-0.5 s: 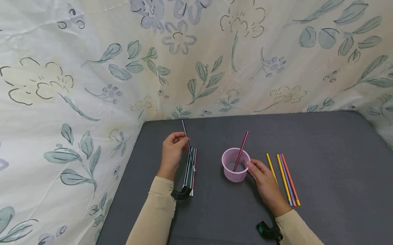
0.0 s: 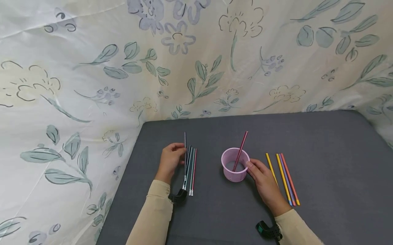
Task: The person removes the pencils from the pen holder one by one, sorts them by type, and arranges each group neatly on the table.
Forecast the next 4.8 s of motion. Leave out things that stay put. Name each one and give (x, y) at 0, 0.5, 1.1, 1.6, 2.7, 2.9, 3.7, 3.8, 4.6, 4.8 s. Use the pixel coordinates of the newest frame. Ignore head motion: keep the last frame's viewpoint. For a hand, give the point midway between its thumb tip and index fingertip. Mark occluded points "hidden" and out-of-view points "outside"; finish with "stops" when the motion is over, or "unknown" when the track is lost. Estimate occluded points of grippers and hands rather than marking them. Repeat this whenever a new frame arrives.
dark blue striped pencil: (185, 156) (185, 165) (186, 167) stops
red striped pencil: (240, 151) (240, 151) (240, 151) (240, 151) (240, 151) (240, 151) (237, 149) (236, 149) (229, 143) (227, 142)
left hand: (186, 148) (187, 156) (188, 157) (189, 154) (226, 148) (232, 148) (239, 147) (238, 147) (230, 139) (229, 138)

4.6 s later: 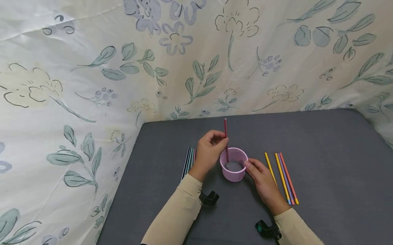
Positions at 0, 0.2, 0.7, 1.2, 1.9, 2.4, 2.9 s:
red striped pencil: (227, 142) (225, 141) (220, 140) (212, 140) (196, 144) (187, 153) (179, 164)
left hand: (228, 138) (227, 137) (220, 133) (212, 133) (196, 137) (188, 144) (182, 155)

